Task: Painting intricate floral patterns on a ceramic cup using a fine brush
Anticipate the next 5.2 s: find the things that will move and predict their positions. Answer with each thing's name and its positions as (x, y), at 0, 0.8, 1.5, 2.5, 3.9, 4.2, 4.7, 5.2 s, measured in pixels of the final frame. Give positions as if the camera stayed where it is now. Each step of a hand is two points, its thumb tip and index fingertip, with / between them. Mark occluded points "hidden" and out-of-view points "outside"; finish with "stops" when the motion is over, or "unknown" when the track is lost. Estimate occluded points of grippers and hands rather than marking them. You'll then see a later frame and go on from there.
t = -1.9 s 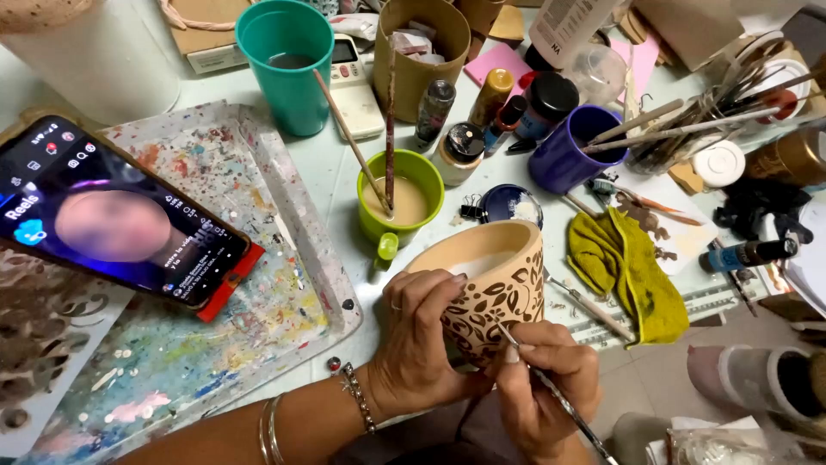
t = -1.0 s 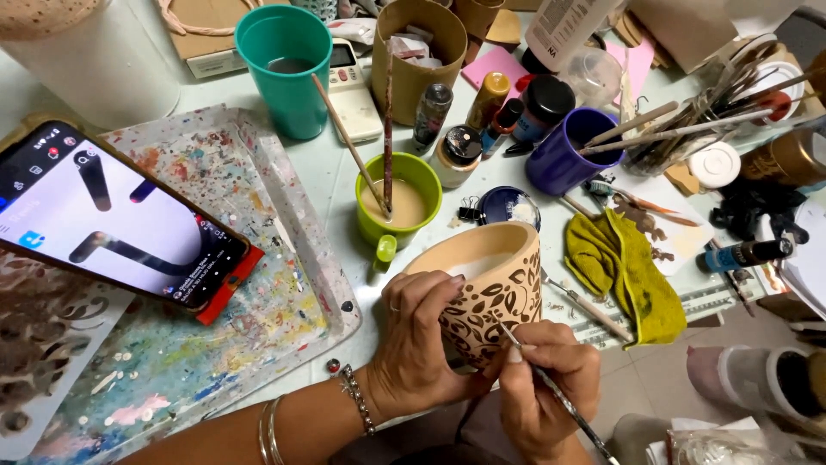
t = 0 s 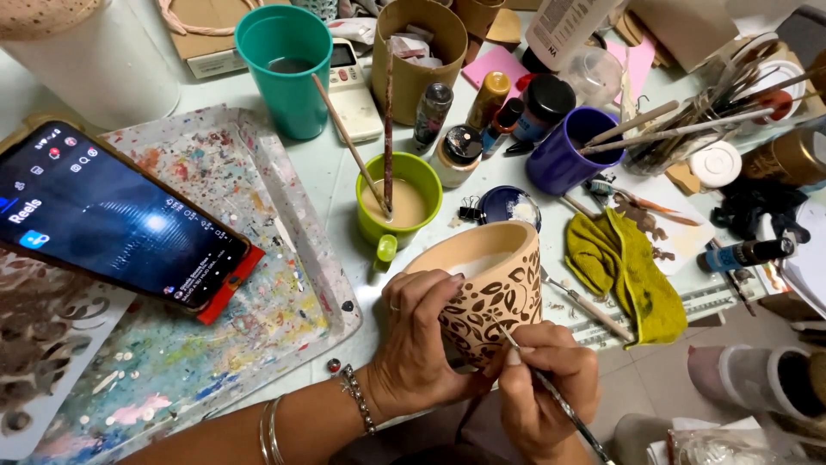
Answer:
fine paintbrush with paint-speckled dark handle: (560, 402) (608, 411) (578, 423) (559, 413) (565, 414) stops
left hand: (507, 354)/(454, 280) (508, 363)/(457, 282) (517, 374)/(468, 287) (511, 363)/(465, 289) stops
right hand: (514, 355)/(532, 363) (573, 377)/(591, 377) (534, 385)/(546, 379) (515, 370)/(529, 375) (521, 373)/(545, 378) stops

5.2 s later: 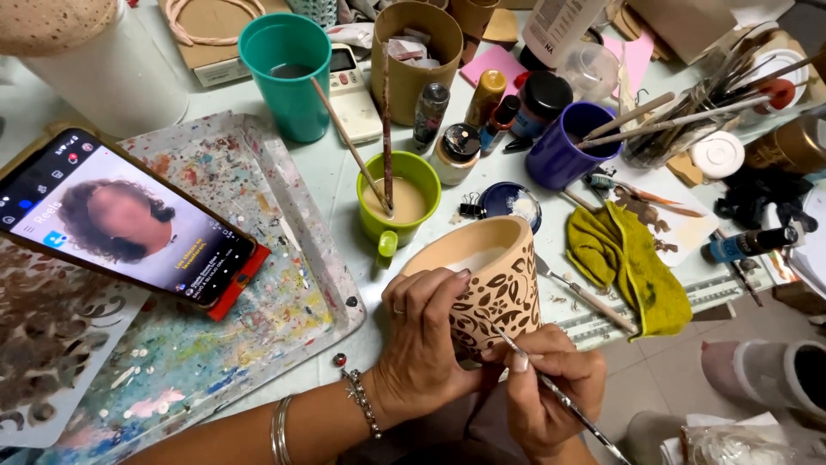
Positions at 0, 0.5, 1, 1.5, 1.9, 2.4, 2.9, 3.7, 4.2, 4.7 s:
beige ceramic cup with brown floral pattern: (485, 287) (485, 287) (495, 287) (522, 331) (524, 351) (555, 341) (545, 336) (490, 308) stops
fine paintbrush with paint-speckled dark handle: (565, 399) (565, 399) (677, 423) (623, 436) (583, 392) (632, 406) (633, 397) outside outside outside
left hand: (510, 354)/(460, 278) (513, 356)/(460, 276) (508, 362)/(483, 277) (485, 412)/(535, 274) (484, 434)/(551, 309) (514, 432)/(538, 263) (509, 405)/(498, 249) (482, 365)/(449, 265) stops
right hand: (519, 357)/(538, 368) (520, 355)/(540, 369) (664, 399)/(685, 396) (527, 444)/(611, 348) (512, 430)/(569, 343) (554, 417)/(647, 354) (551, 409)/(641, 341) (583, 448)/(582, 442) (547, 419)/(547, 415) (548, 419)/(548, 415)

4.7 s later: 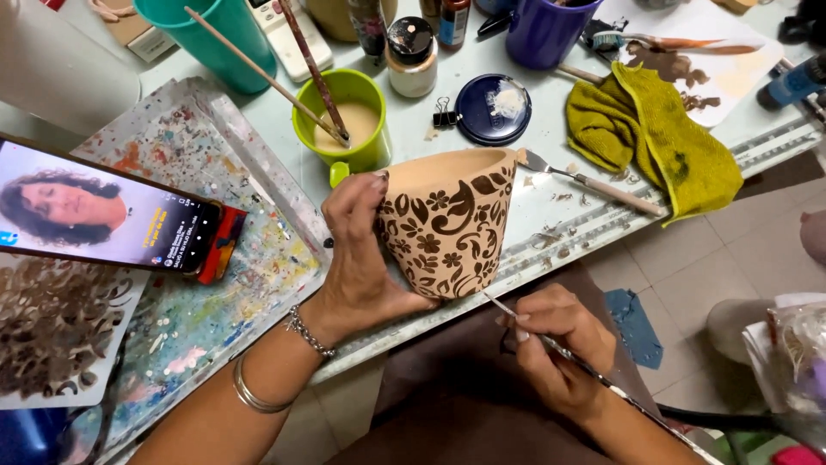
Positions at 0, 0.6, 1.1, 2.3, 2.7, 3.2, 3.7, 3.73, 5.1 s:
fine paintbrush with paint-speckled dark handle: (604, 381) (600, 384) (599, 383) (601, 383) (683, 300) (616, 198) (613, 201) (614, 200) (518, 375)
right hand: (524, 329)/(524, 325) (524, 334)/(527, 333) (523, 333)/(526, 332) (527, 340)/(530, 335) (598, 248)/(603, 244) (548, 174)/(546, 175) (553, 178)/(551, 180) (554, 178)/(552, 179) (471, 338)/(491, 340)

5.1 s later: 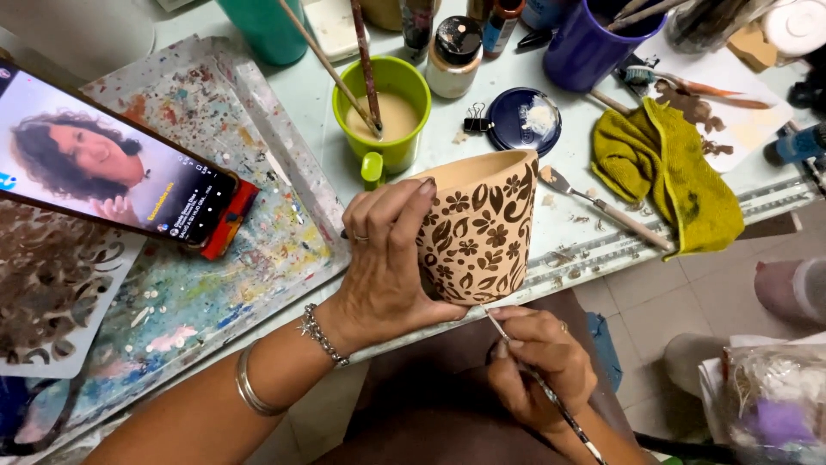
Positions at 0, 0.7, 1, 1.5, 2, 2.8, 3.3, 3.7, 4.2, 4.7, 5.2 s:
fine paintbrush with paint-speckled dark handle: (547, 390) (548, 390) (557, 391) (560, 390) (559, 387) (557, 384) (552, 387) (557, 388) (551, 389) (537, 391) (636, 377)
right hand: (499, 348)/(521, 353) (499, 345)/(524, 352) (507, 344)/(527, 351) (516, 351)/(537, 353) (514, 341)/(534, 350) (514, 341)/(533, 348) (509, 343)/(528, 352) (516, 345)/(537, 354) (509, 343)/(528, 352) (495, 349)/(515, 358) (555, 330)/(580, 335)

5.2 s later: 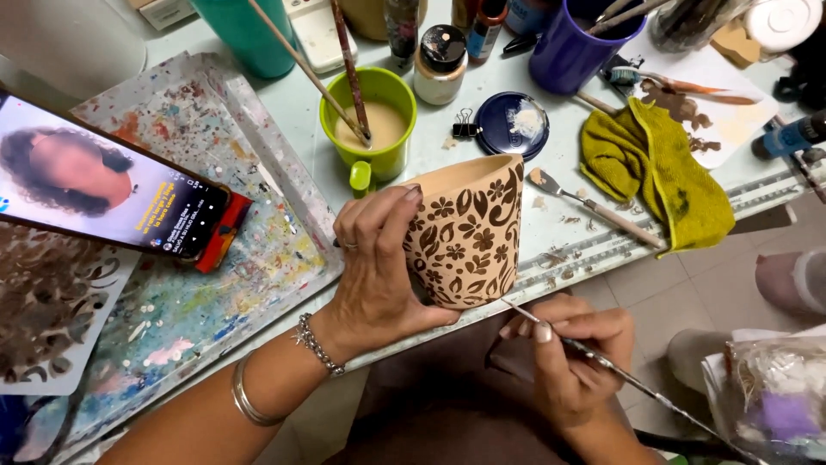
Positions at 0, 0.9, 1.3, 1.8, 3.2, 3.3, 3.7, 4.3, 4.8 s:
fine paintbrush with paint-speckled dark handle: (623, 375) (611, 382) (662, 347) (629, 219) (615, 380) (615, 383) (599, 380) (592, 382) (579, 383)
right hand: (543, 331)/(568, 335) (519, 324)/(541, 332) (601, 284)/(612, 282) (567, 186)/(566, 194) (537, 341)/(564, 341) (533, 337)/(556, 341) (519, 330)/(541, 334) (517, 333)/(539, 337) (505, 332)/(528, 338)

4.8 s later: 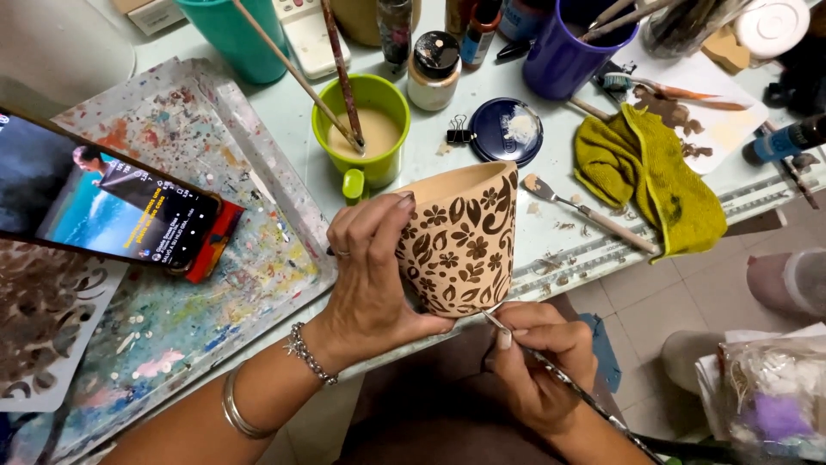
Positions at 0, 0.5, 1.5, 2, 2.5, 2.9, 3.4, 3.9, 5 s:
fine paintbrush with paint-speckled dark handle: (577, 390) (569, 389) (580, 386) (591, 385) (590, 385) (590, 385) (590, 387) (603, 386) (608, 385)
right hand: (502, 339)/(526, 345) (503, 340)/(525, 344) (517, 337)/(540, 347) (534, 339)/(554, 349) (525, 336)/(547, 343) (524, 334)/(548, 344) (533, 338)/(553, 352) (541, 335)/(565, 349) (540, 328)/(560, 343)

